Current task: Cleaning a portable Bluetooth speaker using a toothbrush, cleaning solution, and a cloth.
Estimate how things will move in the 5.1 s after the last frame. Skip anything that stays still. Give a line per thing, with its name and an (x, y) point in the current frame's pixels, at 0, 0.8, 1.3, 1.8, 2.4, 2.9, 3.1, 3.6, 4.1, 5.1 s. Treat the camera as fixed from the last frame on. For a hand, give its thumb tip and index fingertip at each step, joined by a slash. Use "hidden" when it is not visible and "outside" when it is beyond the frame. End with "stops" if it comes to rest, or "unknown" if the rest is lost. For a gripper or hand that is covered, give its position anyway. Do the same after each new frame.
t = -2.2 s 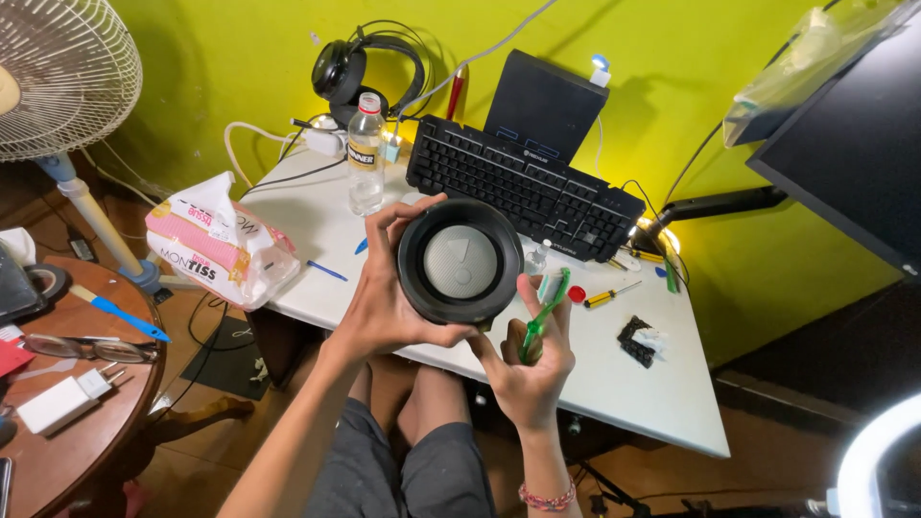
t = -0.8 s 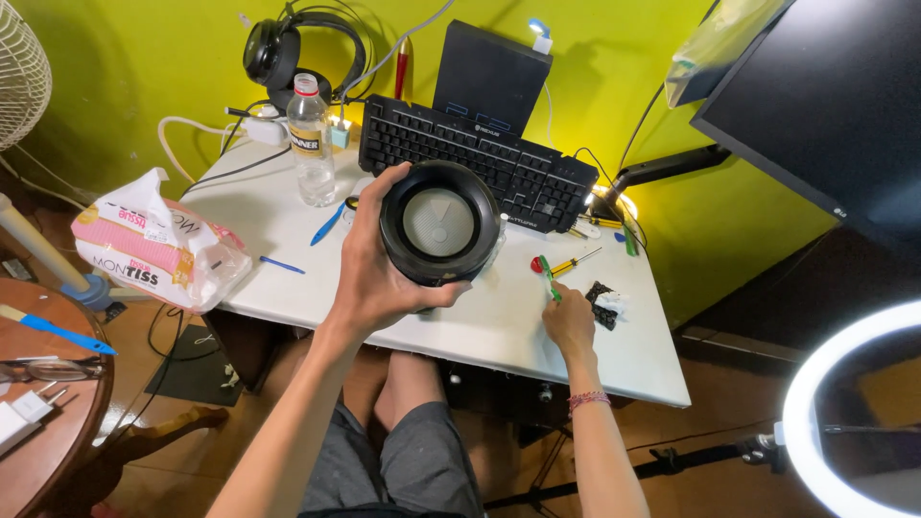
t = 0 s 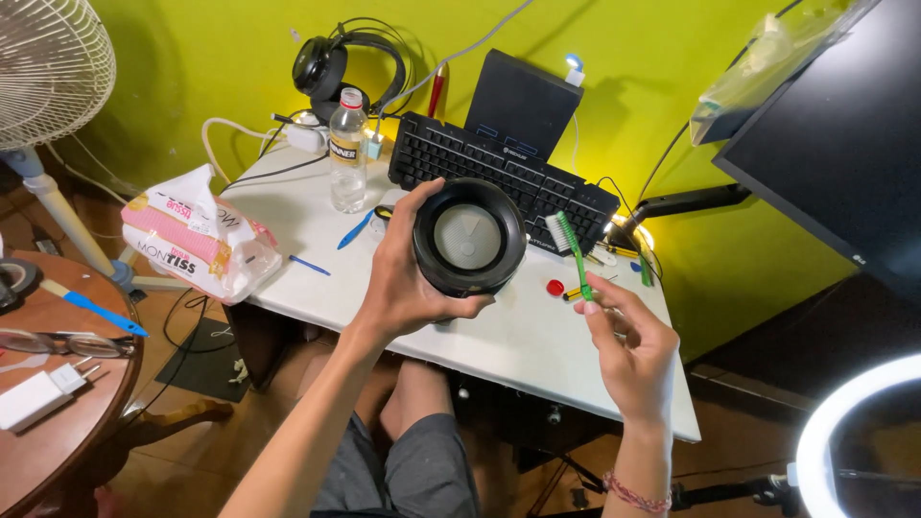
green toothbrush: (578, 262) (520, 265) (498, 288) (497, 279) (545, 247) (489, 237) (519, 235) (491, 290) (516, 232) (566, 256)
right hand: (592, 307)/(589, 277) (545, 287)/(520, 267) (543, 309)/(510, 292) (555, 305)/(506, 279) (624, 275)/(565, 243) (552, 275)/(504, 244) (575, 268)/(533, 242) (546, 321)/(505, 294) (556, 271)/(530, 240) (576, 295)/(571, 269)

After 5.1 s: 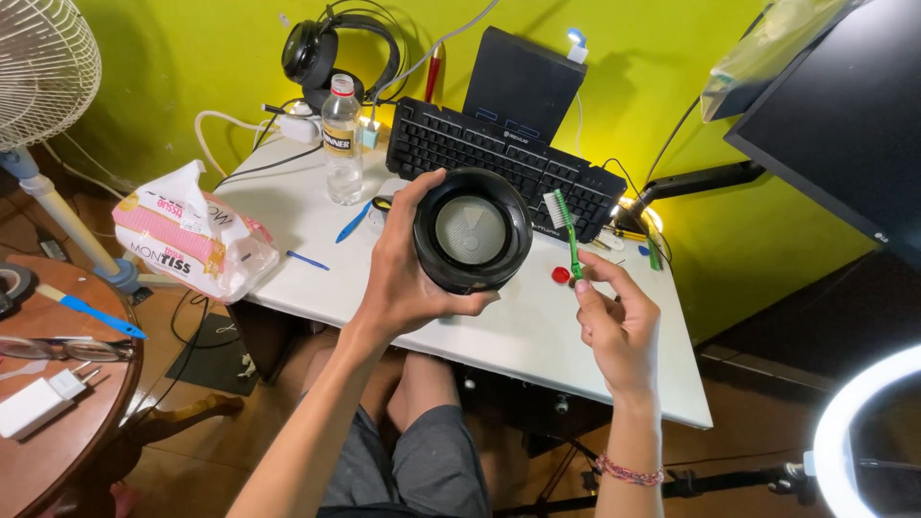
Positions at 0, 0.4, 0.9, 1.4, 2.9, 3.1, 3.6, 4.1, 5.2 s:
black cylindrical Bluetooth speaker: (471, 232) (482, 234) (486, 240) (491, 234) (480, 224) (500, 212) (481, 221) (478, 221) (469, 239)
green toothbrush: (573, 248) (565, 291) (549, 293) (551, 297) (552, 312) stops
gray and yellow microfiber cloth: (383, 207) (383, 207) (383, 207) (383, 207) (383, 207) (383, 207) (413, 218) (430, 176) (599, 319)
left hand: (495, 294)/(438, 171) (499, 295)/(450, 174) (501, 302)/(454, 183) (509, 293)/(465, 178) (483, 238)/(441, 175) (530, 251)/(464, 163) (499, 282)/(447, 168) (499, 280)/(447, 167) (488, 302)/(438, 182)
right hand: (583, 288)/(578, 261) (570, 313)/(568, 300) (552, 309)/(552, 299) (553, 310)/(553, 299) (524, 246)/(521, 228) (498, 210)/(489, 199) (458, 219)/(454, 216) (489, 125)/(482, 130) (631, 185)/(622, 166)

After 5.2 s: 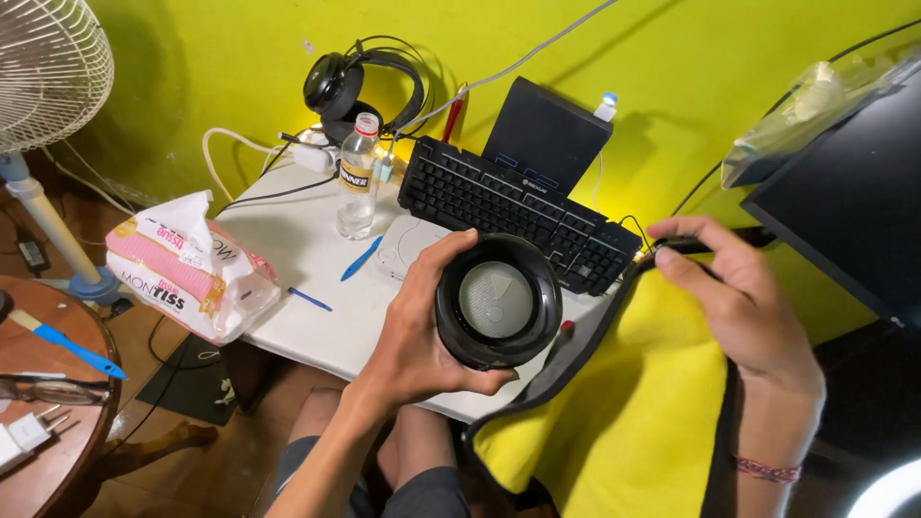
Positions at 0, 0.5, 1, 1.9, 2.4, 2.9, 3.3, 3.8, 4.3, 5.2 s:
black cylindrical Bluetooth speaker: (497, 302) (499, 301) (503, 299) (512, 308) (513, 312) (531, 327) (522, 325) (517, 332) (522, 337) (507, 325)
gray and yellow microfiber cloth: (626, 396) (663, 358) (572, 459) (549, 400) (558, 383) (577, 409) (556, 415) (554, 410) (547, 435) (533, 427)
left hand: (512, 370)/(469, 240) (516, 369)/(471, 238) (513, 369)/(475, 237) (531, 377)/(490, 245) (539, 376)/(505, 255) (546, 403)/(516, 267) (538, 398)/(512, 265) (537, 391)/(521, 270) (541, 417)/(521, 281) (521, 392)/(507, 262)
right hand: (667, 258)/(657, 235) (799, 324)/(779, 299) (675, 381)/(637, 376) (551, 336)/(545, 304) (509, 339)/(496, 306) (545, 396)/(550, 372) (562, 340)/(563, 322) (513, 347)/(537, 311) (558, 334)/(541, 316) (548, 332)/(509, 285)

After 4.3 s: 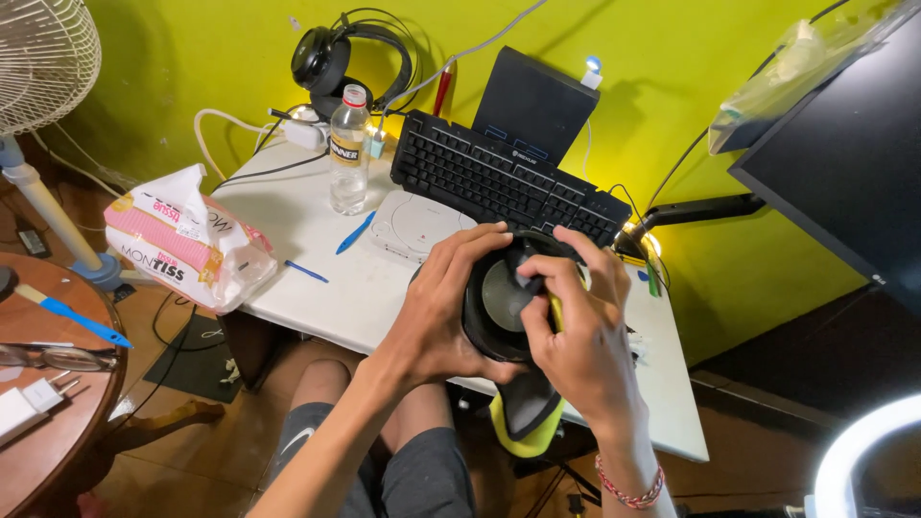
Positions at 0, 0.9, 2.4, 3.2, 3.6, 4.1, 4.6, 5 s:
black cylindrical Bluetooth speaker: (508, 294) (493, 283) (524, 280) (516, 264) (524, 272) (522, 283) stops
gray and yellow microfiber cloth: (530, 377) (516, 368) (539, 367) (537, 353) (549, 349) (545, 348) (554, 354) (545, 351)
left hand: (528, 367)/(506, 240) (509, 346)/(491, 222) (544, 352)/(507, 228) (538, 328)/(496, 214) (545, 343)/(501, 220) (546, 356)/(509, 231) stops
right hand: (543, 292)/(526, 274) (533, 289)/(494, 243) (573, 302)/(541, 244) (551, 309)/(513, 269) (604, 254)/(593, 225) (579, 331)/(543, 309) (606, 271)/(552, 271) (561, 299)/(519, 268)

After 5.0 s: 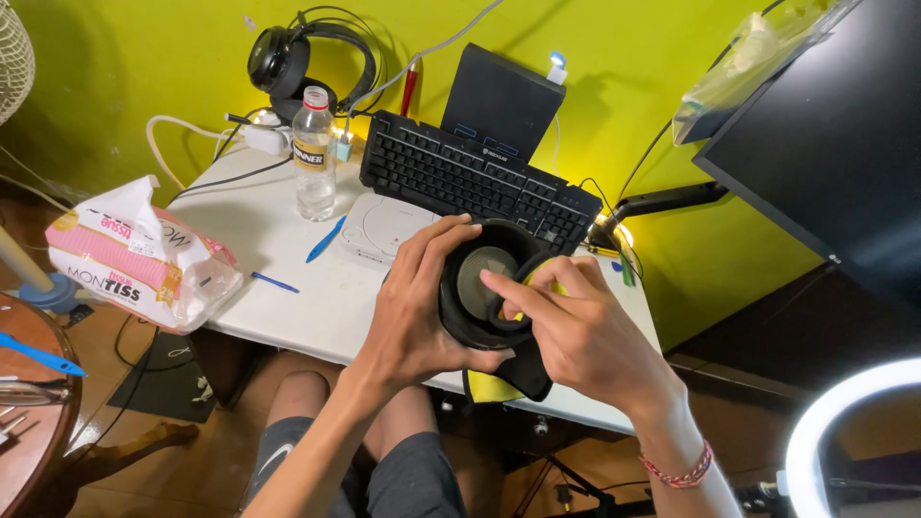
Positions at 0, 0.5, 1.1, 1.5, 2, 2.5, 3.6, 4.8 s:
black cylindrical Bluetooth speaker: (489, 285) (492, 284) (485, 280) (485, 288) (492, 286) (504, 309) (512, 319) (482, 282)
gray and yellow microfiber cloth: (518, 355) (521, 363) (505, 361) (505, 376) (523, 373) (527, 378) (623, 388) (518, 367)
left hand: (514, 357)/(475, 233) (514, 354)/(474, 232) (506, 349)/(471, 223) (498, 361)/(469, 230) (505, 352)/(477, 224) (519, 375)/(527, 237) (581, 404)/(623, 300) (519, 342)/(473, 213)
right hand: (532, 302)/(488, 272) (560, 242)/(518, 219) (544, 268)/(494, 228) (546, 298)/(498, 250) (552, 236)/(474, 235) (562, 266)/(494, 272) (688, 331)/(753, 278) (585, 304)/(594, 250)

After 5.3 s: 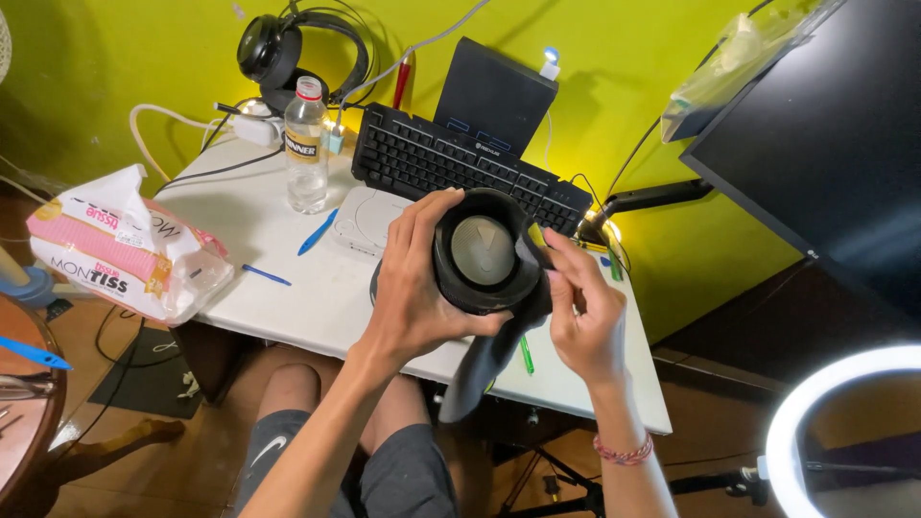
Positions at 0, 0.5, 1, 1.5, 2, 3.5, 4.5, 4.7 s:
black cylindrical Bluetooth speaker: (476, 256) (484, 263) (471, 268) (488, 272) (500, 284) (489, 261) (469, 234) (476, 236)
gray and yellow microfiber cloth: (497, 338) (533, 355) (498, 334) (510, 366) (566, 334) (518, 332) (542, 361) (547, 324)
left hand: (514, 312)/(462, 190) (517, 324)/(471, 199) (513, 320)/(458, 181) (523, 336)/(483, 190) (564, 334)/(501, 196) (539, 322)/(455, 179) (507, 283)/(414, 161) (514, 288)/(429, 166)
right hand: (556, 270)/(551, 229) (613, 267)/(635, 223) (505, 252)/(481, 211) (552, 218)/(549, 165) (542, 304)/(555, 243) (506, 284)/(491, 272) (616, 252)/(600, 241) (639, 206)/(632, 189)

